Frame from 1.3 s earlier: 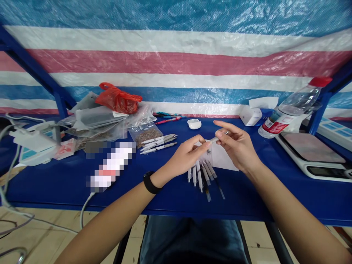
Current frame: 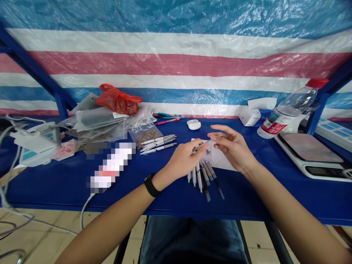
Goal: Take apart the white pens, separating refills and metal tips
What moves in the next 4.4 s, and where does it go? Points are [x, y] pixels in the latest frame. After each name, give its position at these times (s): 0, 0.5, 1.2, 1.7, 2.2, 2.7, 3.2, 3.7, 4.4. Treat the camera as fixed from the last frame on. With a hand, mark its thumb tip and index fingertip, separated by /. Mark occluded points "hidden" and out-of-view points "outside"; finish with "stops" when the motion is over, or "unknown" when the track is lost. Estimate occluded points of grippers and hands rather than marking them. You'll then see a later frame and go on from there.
white pen barrel: [197, 147] [197, 147] [196, 147] [197, 147] [195, 146] [194, 147] [190, 143] [190, 144] [188, 142]
white pen grip section with metal tip: [217, 138] [214, 138] [213, 137] [212, 137] [215, 133] [223, 138] [221, 141] [216, 143] [224, 141]
black ink refill: hidden hidden hidden hidden [204, 140] [210, 139] [202, 134] [203, 136] [212, 145]
left hand: [208, 145]/[203, 155] [207, 144]/[196, 154] [206, 144]/[193, 154] [205, 143]/[193, 153] [206, 142]/[192, 153] [205, 141]/[189, 153] [199, 138]/[183, 148] [200, 139]/[183, 149] [189, 143]/[187, 149]
right hand: [209, 137]/[210, 129] [209, 137]/[212, 128] [209, 138]/[212, 129] [211, 135]/[214, 132] [215, 133]/[219, 124] [219, 128]/[222, 129] [210, 136]/[217, 143] [206, 139]/[209, 143] [216, 133]/[221, 140]

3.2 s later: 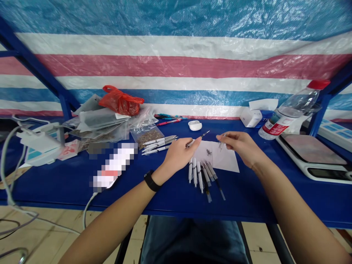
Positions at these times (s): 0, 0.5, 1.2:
black ink refill: [203, 135] [204, 137] [213, 146]
left hand: [200, 138]/[184, 148] [201, 140]/[184, 150] [190, 143]/[188, 149]
right hand: [211, 137]/[218, 143] [207, 140]/[210, 144] [217, 133]/[222, 140]

